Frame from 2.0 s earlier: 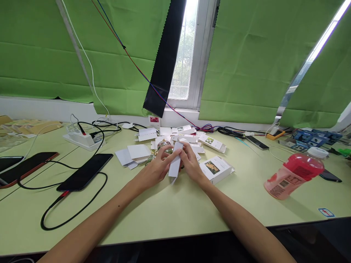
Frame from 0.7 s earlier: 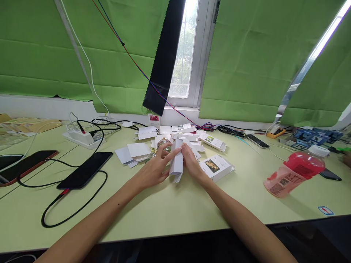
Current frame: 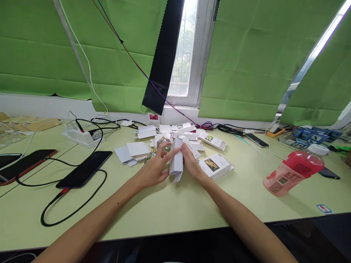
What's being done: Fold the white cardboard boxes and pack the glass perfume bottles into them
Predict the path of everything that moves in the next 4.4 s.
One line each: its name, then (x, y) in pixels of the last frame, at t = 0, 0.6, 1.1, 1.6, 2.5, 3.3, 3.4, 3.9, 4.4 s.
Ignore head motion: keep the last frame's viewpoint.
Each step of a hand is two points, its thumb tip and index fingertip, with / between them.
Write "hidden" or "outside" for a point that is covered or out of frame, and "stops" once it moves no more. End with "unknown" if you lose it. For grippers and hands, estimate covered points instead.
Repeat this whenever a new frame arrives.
right hand: (181, 143)/(177, 152) (181, 144)/(177, 152) (181, 144)/(178, 152) (182, 144)/(178, 152) (182, 143)/(178, 153) (182, 144)/(178, 153) (182, 144)/(177, 153) (183, 144)/(173, 153) (179, 146)/(170, 153)

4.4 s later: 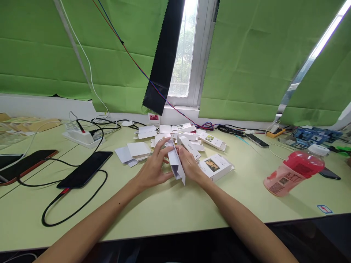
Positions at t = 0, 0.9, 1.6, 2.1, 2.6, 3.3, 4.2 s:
plain white cardboard box: (175, 161) (171, 153) (171, 154) (171, 155) (171, 155) (172, 158) (172, 159)
left hand: (176, 169)/(177, 148) (178, 165)/(166, 147) (177, 165)/(168, 145) (175, 164)/(167, 144) (175, 163)/(168, 143) (177, 168)/(172, 146) (177, 168)/(172, 149)
right hand: (180, 147)/(170, 153) (179, 148)/(168, 152) (182, 149)/(171, 142) (180, 149)/(170, 144) (178, 149)/(168, 148) (178, 150)/(165, 151) (177, 151)/(165, 156)

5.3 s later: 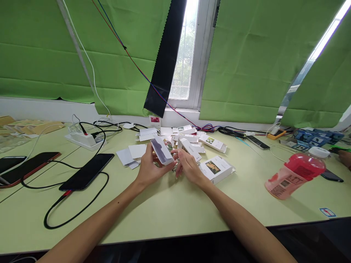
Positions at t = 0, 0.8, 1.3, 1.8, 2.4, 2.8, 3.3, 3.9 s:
plain white cardboard box: (162, 151) (168, 155) (178, 164) (178, 165) (176, 167) (175, 167) (162, 152) (162, 152)
white printed perfume carton: (190, 149) (190, 149) (190, 149) (190, 149) (190, 149) (190, 149) (190, 148) (182, 143)
left hand: (175, 161)/(164, 146) (177, 166)/(168, 148) (173, 176)/(177, 155) (175, 175)/(177, 159) (172, 176)/(176, 156) (174, 177)/(175, 153) (176, 162)/(163, 148) (176, 162)/(162, 150)
right hand: (179, 150)/(169, 154) (166, 175)/(173, 142) (164, 177)/(172, 148) (171, 173)/(172, 150) (167, 176)/(171, 149) (164, 178)/(170, 149) (186, 150)/(189, 138) (186, 154)/(185, 141)

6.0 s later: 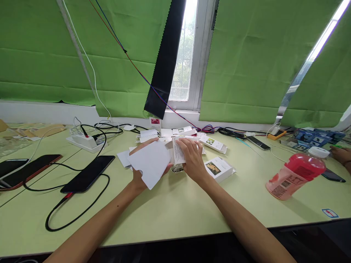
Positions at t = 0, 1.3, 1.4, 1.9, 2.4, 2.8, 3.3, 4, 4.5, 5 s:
plain white cardboard box: hidden (152, 159) (152, 156) (148, 149) (153, 151) (154, 152) (156, 153) (158, 152) stops
right hand: (189, 158)/(176, 141) (188, 159)/(176, 141) (189, 159)/(176, 141) (186, 160)/(173, 143) (183, 158)/(174, 143) (184, 159)/(173, 143) (185, 161)/(175, 142) (186, 163)/(176, 142) stops

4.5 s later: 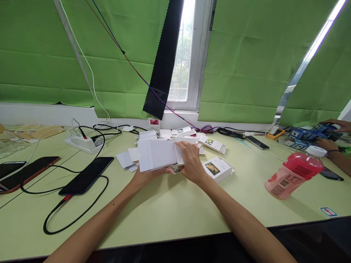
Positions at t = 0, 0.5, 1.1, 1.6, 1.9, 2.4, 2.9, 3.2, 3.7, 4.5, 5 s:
left hand: (171, 168)/(166, 161) (170, 168)/(165, 166) (173, 166)/(166, 162) (171, 166)/(167, 155) (171, 167)/(166, 155) (171, 167)/(167, 156) (173, 168)/(169, 158) (171, 167)/(169, 160) (170, 162)/(168, 154) (171, 166)/(171, 149) (174, 169)/(171, 146)
right hand: (185, 164)/(174, 143) (183, 164)/(174, 144) (179, 168)/(173, 144) (178, 169)/(171, 146) (177, 169)/(171, 146) (176, 168)/(172, 146) (176, 167)/(172, 146) (176, 168)/(173, 147) (177, 167)/(173, 151) (175, 168)/(171, 146) (171, 169)/(172, 144)

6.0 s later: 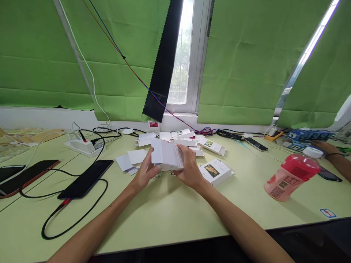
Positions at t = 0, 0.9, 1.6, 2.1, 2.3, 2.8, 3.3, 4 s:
plain white cardboard box: (166, 156) (164, 160) (164, 161) (166, 164) stops
left hand: (159, 165)/(165, 146) (160, 158)/(162, 149) (163, 163)/(158, 149) (165, 162)/(166, 153) (166, 162)/(167, 154) (167, 162)/(168, 155) (162, 164)/(165, 154) (163, 163)/(167, 154)
right hand: (176, 168)/(176, 146) (183, 168)/(174, 146) (183, 168)/(173, 147) (180, 169)/(170, 150) stops

